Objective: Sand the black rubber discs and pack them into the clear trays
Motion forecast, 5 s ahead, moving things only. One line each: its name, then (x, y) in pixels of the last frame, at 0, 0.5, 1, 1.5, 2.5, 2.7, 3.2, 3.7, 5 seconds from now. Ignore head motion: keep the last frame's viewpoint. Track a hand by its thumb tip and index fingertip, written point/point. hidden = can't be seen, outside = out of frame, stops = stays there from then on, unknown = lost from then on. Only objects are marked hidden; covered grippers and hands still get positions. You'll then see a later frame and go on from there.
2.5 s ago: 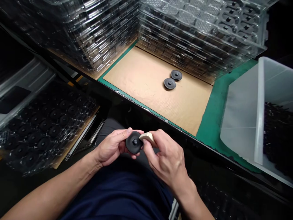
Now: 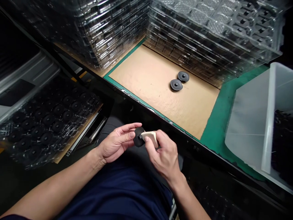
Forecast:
black rubber disc: (139, 137) (137, 132) (133, 151) (139, 130) (137, 137) (139, 137) (138, 147) (139, 150) (146, 147)
cream sanding block: (150, 138) (151, 134) (139, 145) (145, 139) (149, 150) (144, 155) (145, 161) (149, 161) (160, 159)
left hand: (139, 134)/(141, 126) (137, 135)/(138, 120) (136, 135)/(140, 148) (140, 141)/(138, 121) (136, 132)/(142, 125) (146, 142)/(145, 127) (147, 141)/(143, 139) (147, 143)/(145, 144) (143, 136)/(145, 138)
right hand: (147, 139)/(146, 144) (149, 135)/(148, 140) (142, 145)/(136, 143) (144, 137)/(144, 146) (151, 137)/(146, 146) (146, 141)/(139, 152) (145, 146)/(151, 160) (148, 144)/(151, 158) (153, 141)/(150, 153)

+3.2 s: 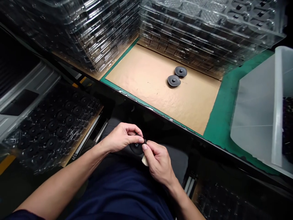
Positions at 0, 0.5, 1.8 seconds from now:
black rubber disc: (137, 146) (139, 149) (145, 146)
cream sanding block: (145, 160) (149, 160) (159, 158)
left hand: (146, 140)/(142, 138) (145, 142)/(145, 143) (141, 134)/(144, 137)
right hand: (144, 145)/(151, 159) (147, 143)/(151, 157) (151, 139)/(150, 151)

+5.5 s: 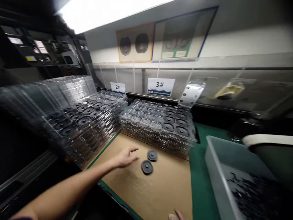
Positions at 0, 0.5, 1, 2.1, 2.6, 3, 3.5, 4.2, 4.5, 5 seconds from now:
black rubber disc: (147, 167) (149, 182) outside outside outside outside outside outside outside outside
left hand: (140, 156)/(140, 148) (148, 190)/(150, 172) outside outside outside outside outside outside outside outside

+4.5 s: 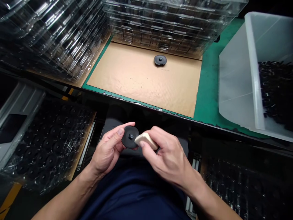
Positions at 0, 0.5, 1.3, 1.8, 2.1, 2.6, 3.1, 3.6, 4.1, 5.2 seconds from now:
cream sanding block: (146, 140) (144, 136) (137, 139) (139, 136) (137, 137) (134, 139) (137, 134) (132, 141) (140, 137) (143, 156)
black rubber disc: (130, 137) (132, 143) (129, 146) (129, 142) (130, 140) (129, 146) (130, 128) (128, 149) (131, 131) (129, 139)
left hand: (125, 127)/(133, 123) (129, 132)/(139, 129) (129, 132)/(140, 133) (127, 132)/(136, 130) (128, 130)/(136, 127) (130, 132)/(139, 136) (131, 138)/(127, 118) (127, 133)/(135, 142) (131, 138)/(129, 120) (134, 135)/(137, 126)
right hand: (145, 140)/(147, 149) (144, 139)/(141, 142) (141, 142)/(134, 139) (140, 137)/(134, 137) (139, 138)/(134, 137) (138, 139)/(130, 137) (135, 134)/(136, 141) (136, 141)/(130, 140) (137, 134)/(140, 142) (139, 139)/(142, 148)

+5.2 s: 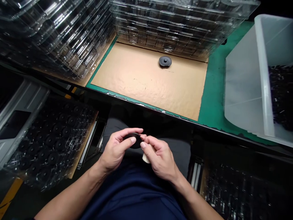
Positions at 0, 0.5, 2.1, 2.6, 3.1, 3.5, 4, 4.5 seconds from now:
cream sanding block: (146, 158) (151, 155) hidden hidden (156, 145) (143, 149) (143, 139) (140, 139)
black rubber disc: (133, 141) (140, 141) hidden hidden hidden hidden hidden hidden
black rubber disc: (165, 62) (165, 62) (165, 62) (167, 63) (151, 127) (129, 139) (126, 137) (122, 136)
left hand: (138, 137)/(141, 127) (149, 144)/(145, 125) outside (168, 68)/(176, 59) (155, 136)/(151, 121) (124, 147)/(128, 127) (125, 144)/(127, 123) (121, 144)/(122, 122)
right hand: (143, 141)/(145, 151) (151, 138)/(150, 152) unknown

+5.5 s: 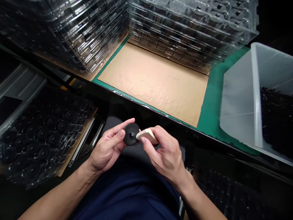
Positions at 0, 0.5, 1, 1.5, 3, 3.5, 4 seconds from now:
cream sanding block: (147, 136) (147, 145) (153, 141) (152, 139) (139, 145) (141, 140) (147, 136)
black rubber disc: (131, 134) (133, 139) (137, 138) (139, 144) (137, 150) (136, 148) (134, 131)
left hand: (126, 129)/(132, 120) (130, 127)/(139, 128) (133, 128)/(142, 127) (140, 132)/(148, 135) (138, 130)/(146, 139) (137, 133)/(142, 141) (131, 136)/(132, 119)
right hand: (145, 138)/(143, 139) (145, 144)/(149, 150) (149, 141)/(151, 148) (152, 142)/(149, 144) (146, 142)/(137, 139) (145, 141)/(138, 139) (144, 136)/(147, 143)

